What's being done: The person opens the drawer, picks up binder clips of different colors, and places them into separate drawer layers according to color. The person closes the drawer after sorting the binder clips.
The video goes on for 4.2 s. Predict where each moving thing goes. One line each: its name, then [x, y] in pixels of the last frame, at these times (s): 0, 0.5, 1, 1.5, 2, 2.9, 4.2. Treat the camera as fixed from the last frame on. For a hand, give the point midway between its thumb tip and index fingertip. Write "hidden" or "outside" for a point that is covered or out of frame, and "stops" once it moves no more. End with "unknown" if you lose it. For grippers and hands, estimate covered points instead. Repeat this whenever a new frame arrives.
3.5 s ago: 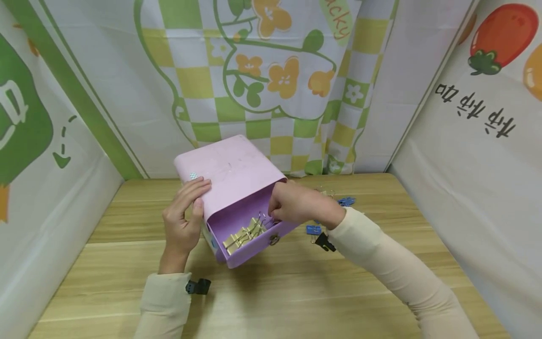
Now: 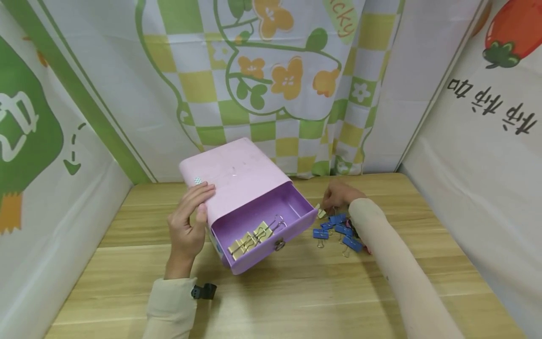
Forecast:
yellow binder clip: [321, 213] [313, 206] [312, 192] [310, 188] [309, 185] [284, 211] [274, 228]
right hand: [315, 208] [309, 207] [309, 191] [309, 186] [308, 182] [286, 199] [278, 202]

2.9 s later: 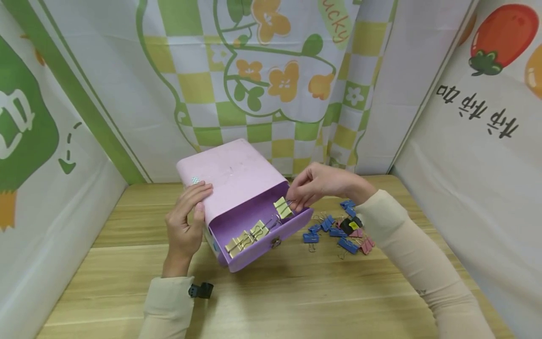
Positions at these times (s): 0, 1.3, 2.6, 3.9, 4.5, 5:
purple top drawer: [261, 229] [261, 229] [261, 229] [256, 223] [251, 211] [249, 208]
yellow binder clip: [282, 208] [272, 223] [264, 216] [264, 216] hidden hidden
right hand: [282, 198] [274, 202] [278, 257] [250, 235] [243, 224] [240, 219]

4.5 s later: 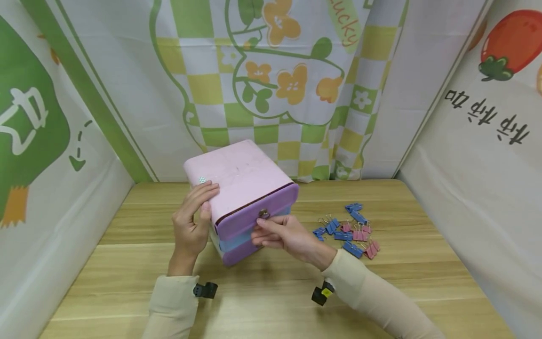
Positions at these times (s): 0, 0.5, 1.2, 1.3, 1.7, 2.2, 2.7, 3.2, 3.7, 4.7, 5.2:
light blue drawer: [241, 240] [241, 240] [241, 240] [241, 240] [241, 240] [241, 240] [253, 228] [252, 228] [253, 232] [261, 242] [262, 242]
left hand: [207, 197] [208, 196] [208, 195] [208, 195] [206, 195] [205, 195] [216, 203] unknown
right hand: [249, 224] [246, 219] [244, 219] [242, 219] [250, 232] [254, 235] [251, 233] [249, 235] [252, 239] [266, 261] [272, 266]

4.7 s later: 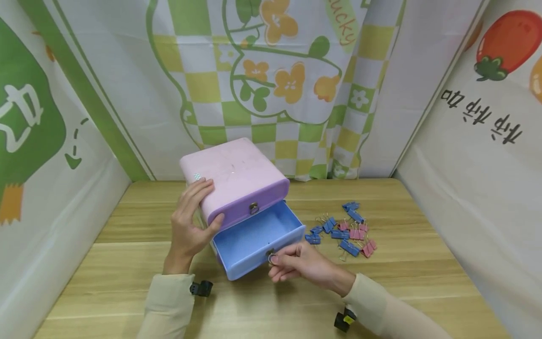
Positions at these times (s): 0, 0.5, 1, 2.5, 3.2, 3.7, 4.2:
blue binder clip: [313, 239] [313, 239] [313, 239] [309, 246] [317, 217] [300, 212] [265, 224]
right hand: [264, 260] [269, 264] [290, 254] [310, 242] [318, 215] [303, 209] [268, 218]

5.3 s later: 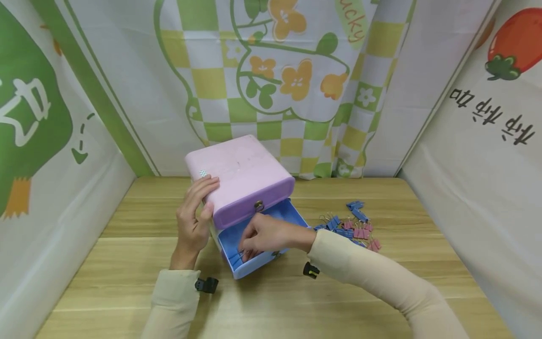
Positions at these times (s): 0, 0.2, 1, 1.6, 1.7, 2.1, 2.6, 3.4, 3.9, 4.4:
blue binder clip: [320, 228] [320, 228] [320, 228] [320, 228] [320, 228] [321, 229] [314, 232] [312, 224] [309, 207] [289, 219]
right hand: [233, 250] [234, 251] [260, 220] [302, 204] [304, 205] [318, 223] [313, 230] [309, 220] [307, 203] [287, 213]

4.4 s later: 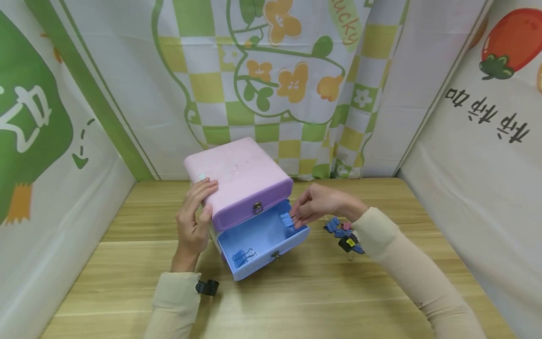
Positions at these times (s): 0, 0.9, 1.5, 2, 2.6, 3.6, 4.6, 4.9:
blue binder clip: [287, 219] [245, 239] [233, 246] [233, 249] stops
right hand: [286, 214] [245, 233] [233, 240] [232, 244] [229, 244] [270, 220] [318, 208] [319, 212]

